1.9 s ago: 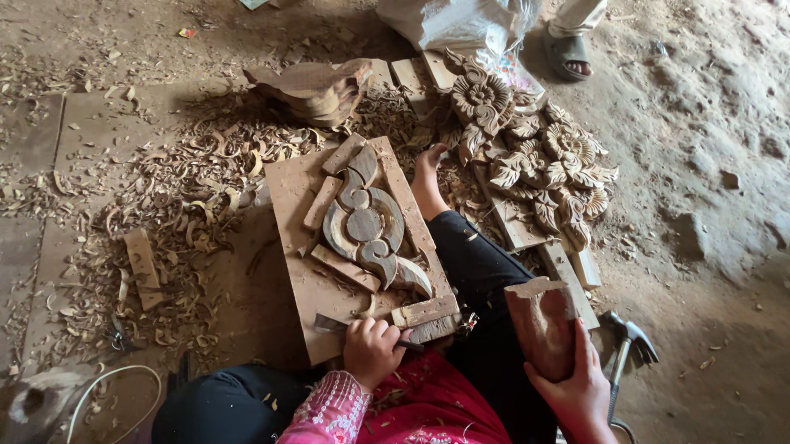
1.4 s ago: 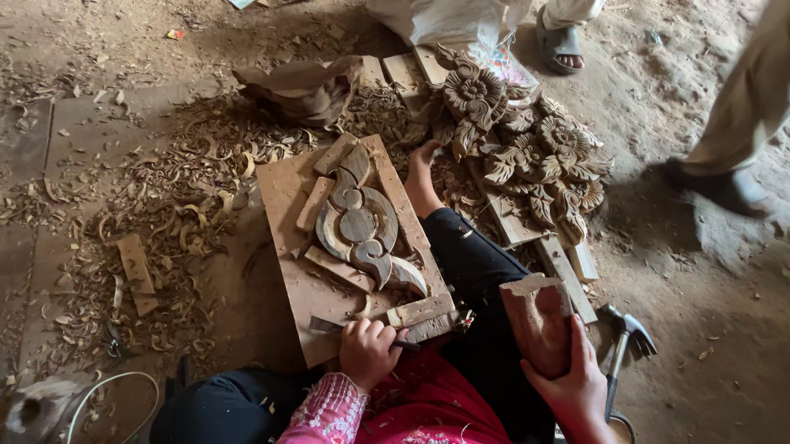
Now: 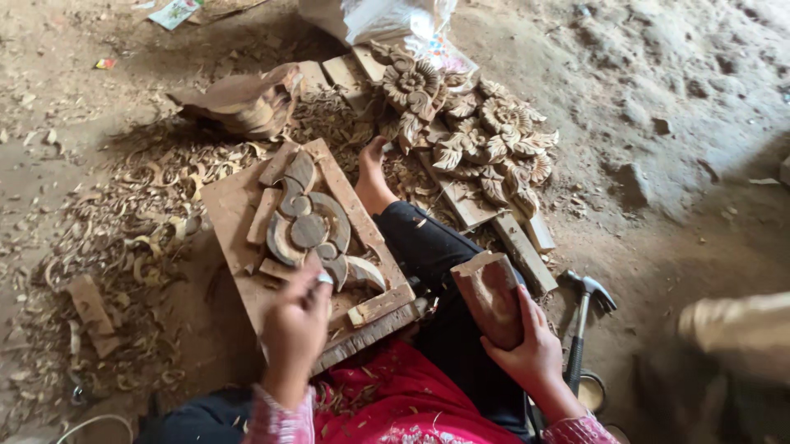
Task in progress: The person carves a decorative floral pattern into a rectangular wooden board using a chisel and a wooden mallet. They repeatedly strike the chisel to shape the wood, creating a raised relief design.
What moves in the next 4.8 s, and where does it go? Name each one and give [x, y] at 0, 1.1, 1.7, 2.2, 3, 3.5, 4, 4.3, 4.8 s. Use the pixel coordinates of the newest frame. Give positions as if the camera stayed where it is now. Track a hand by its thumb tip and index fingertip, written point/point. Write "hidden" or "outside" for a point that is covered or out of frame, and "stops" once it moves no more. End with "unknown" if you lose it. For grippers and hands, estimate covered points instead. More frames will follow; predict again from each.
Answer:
metal chisel: [321, 276] [410, 312] [387, 314] [388, 320] [364, 237] [396, 224] [403, 235] [404, 236] [369, 233]
wooden mallet: [494, 303] [498, 297] [512, 346] [476, 350] [525, 319] [489, 151] [453, 166] [456, 168] [478, 179]
left hand: [325, 286]/[318, 261] [440, 321]/[433, 321] [413, 323]/[398, 331] [429, 343]/[411, 343] [376, 244]/[369, 244] [397, 237]/[393, 234] [403, 245]/[400, 238] [406, 252]/[402, 244] [378, 239]/[371, 238]
right hand: [484, 340]/[524, 286] [487, 332]/[527, 279] [497, 382]/[525, 331] [479, 389]/[492, 350] [509, 357]/[553, 309] [468, 193]/[501, 141] [461, 204]/[476, 144] [461, 212]/[482, 150] [474, 224]/[506, 163]

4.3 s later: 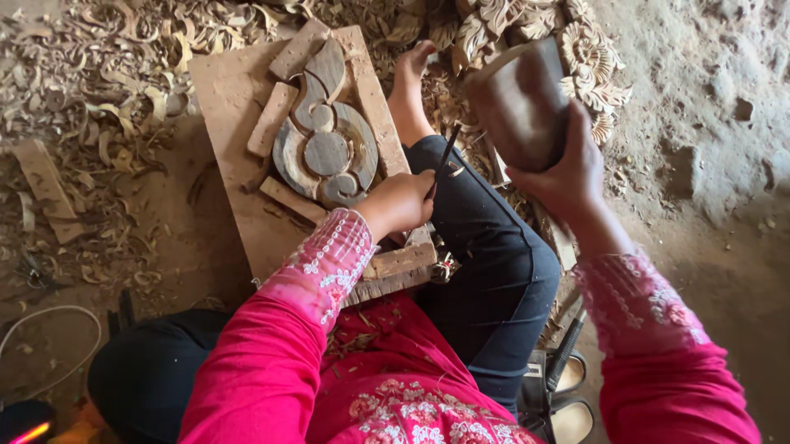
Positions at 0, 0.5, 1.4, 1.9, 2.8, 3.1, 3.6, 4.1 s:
metal chisel: [432, 179] [394, 169] [414, 166] [403, 164] [425, 170] [429, 179] [228, 293] [259, 277]
wooden mallet: [525, 111] [552, 135] [496, 81] [533, 98] [523, 97] [515, 123] [596, 249] [542, 272]
left hand: [431, 198]/[428, 187] [404, 179]/[394, 175] [415, 179]/[409, 169] [411, 183]/[403, 173] [423, 190]/[420, 170] [427, 191]/[426, 168] [215, 278]/[243, 268] [226, 264]/[258, 263]
right hand: [512, 169]/[568, 94] [527, 190]/[597, 123] [494, 131]/[541, 45] [513, 149]/[581, 73] [510, 165]/[551, 85] [521, 172]/[571, 97] [571, 266]/[614, 230] [514, 297]/[584, 273]

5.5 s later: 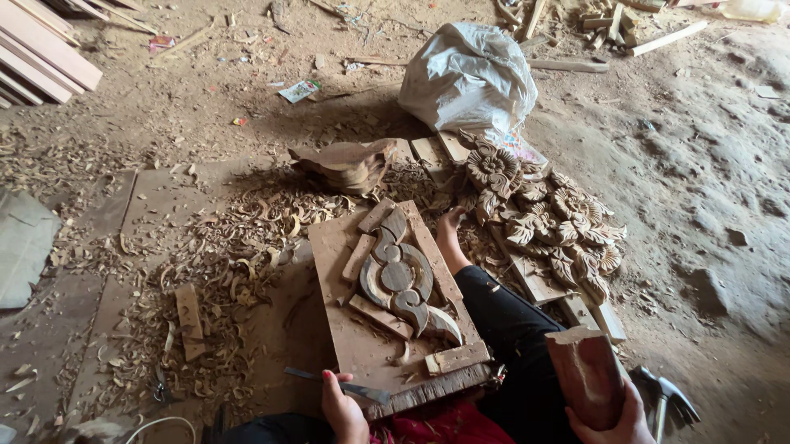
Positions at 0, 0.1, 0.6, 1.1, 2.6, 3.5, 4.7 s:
metal chisel: [337, 384] [338, 386] [336, 386] [314, 383] [498, 387] [494, 372] [499, 368]
wooden mallet: [588, 380] [589, 381] [587, 380] [582, 380] [602, 389] outside [643, 432]
left hand: [322, 372]/[347, 375] [323, 372]/[348, 376] [321, 373]/[347, 377] [302, 371]/[312, 360] [535, 426]/[527, 416] [534, 396]/[519, 393] [538, 388]/[516, 385]
right hand: [570, 410]/[622, 371] [571, 409]/[623, 370] [571, 411]/[621, 368] [566, 409]/[623, 376] [580, 422]/[639, 390] outside/[634, 441] outside/[661, 403]

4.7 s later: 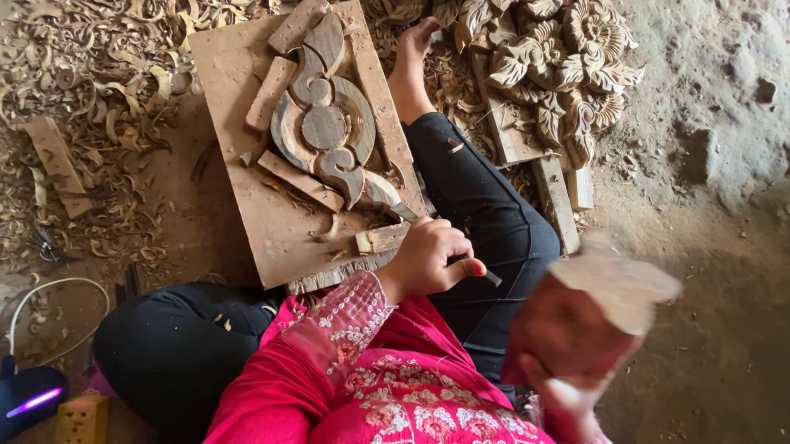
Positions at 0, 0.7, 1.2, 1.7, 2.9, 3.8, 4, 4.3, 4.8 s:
metal chisel: [447, 244] [437, 232] [432, 219] [422, 209] [304, 198] [330, 199] [330, 197] [329, 195] [342, 187]
wooden mallet: [580, 327] [522, 283] [527, 266] [528, 258] [567, 256] [313, 143] [293, 148] [313, 132] [321, 120]
left hand: [484, 272]/[462, 263] [483, 259]/[460, 251] [487, 245]/[464, 241] [484, 231]/[461, 230] [311, 192]/[307, 190] [339, 198]/[330, 194] [338, 196]/[332, 189] [343, 192]/[335, 187] [350, 183]/[342, 181]
right hand: [523, 355]/[613, 305] [495, 335]/[577, 285] [496, 319]/[581, 264] [504, 302]/[582, 243] [542, 285]/[614, 242] [313, 175]/[239, 171] [296, 191]/[207, 180] [326, 170]/[223, 149] [353, 152]/[264, 86]

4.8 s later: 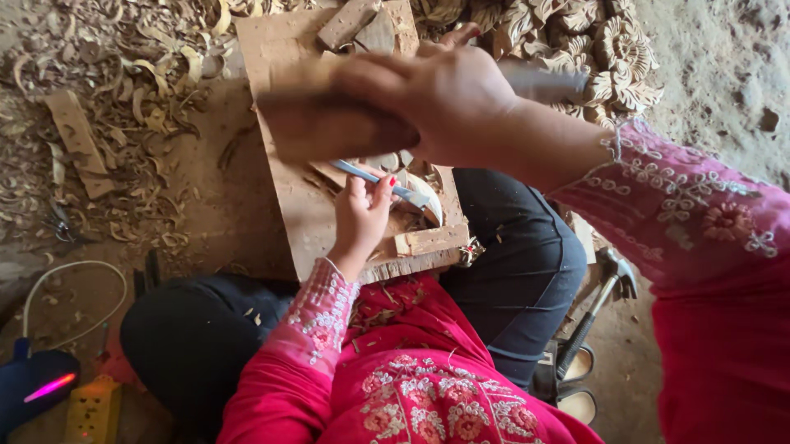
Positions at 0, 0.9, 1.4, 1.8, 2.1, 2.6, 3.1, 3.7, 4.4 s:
metal chisel: [380, 181] [402, 166] [415, 169] [417, 160] [430, 165] [307, 230] [294, 262] [159, 180] [263, 230]
wooden mallet: hidden [409, 53] [426, 62] [423, 56] [440, 75] [599, 175] [593, 288] [206, 75] outside
rectangular wooden board with carving: [351, 139] [351, 139] [351, 139] [351, 139] [351, 139] [351, 139] [351, 139] [294, 129] [284, 101]
left hand: [390, 178]/[381, 175] [412, 169]/[407, 167] [423, 168]/[418, 167] [429, 167]/[424, 165] [436, 170]/[429, 165] [309, 205]/[327, 219] [245, 255]/[273, 256] [103, 185]/[134, 173] [244, 212]/[265, 202]
right hand: [413, 147]/[339, 70] [452, 116]/[423, 35] [477, 118]/[447, 25] [480, 121]/[462, 28] [491, 126]/[483, 33] [586, 225]/[643, 164] [563, 302]/[632, 271] [379, 160]/[389, 80] [416, 33]/[425, 31]

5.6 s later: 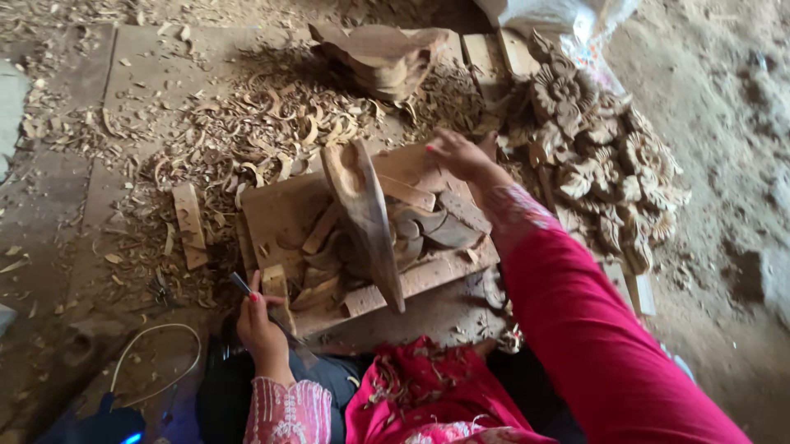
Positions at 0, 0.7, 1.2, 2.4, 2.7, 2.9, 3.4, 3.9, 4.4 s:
metal chisel: [265, 312] [247, 316] [227, 323] [411, 293] [410, 293] [413, 290] [425, 283] [421, 283] [417, 280]
wooden mallet: [363, 216] [363, 216] [439, 273] [553, 272] [553, 271] [544, 270] [603, 210] [648, 217] [741, 239]
rectangular wooden board with carving: [370, 237] [369, 264] [380, 271] stops
left hand: [250, 296]/[277, 302] [237, 291]/[257, 303] [190, 315]/[228, 302] [425, 291]/[415, 287] [427, 288]/[415, 288] [437, 288]/[427, 288] [442, 282]/[434, 280] stops
right hand: [430, 150]/[442, 129] [445, 203]/[465, 190] [371, 251]/[393, 170] [516, 294]/[531, 252] [510, 296]/[525, 260] [502, 303]/[535, 251] [526, 273]/[571, 201] [466, 234]/[485, 158] [463, 234]/[445, 197]

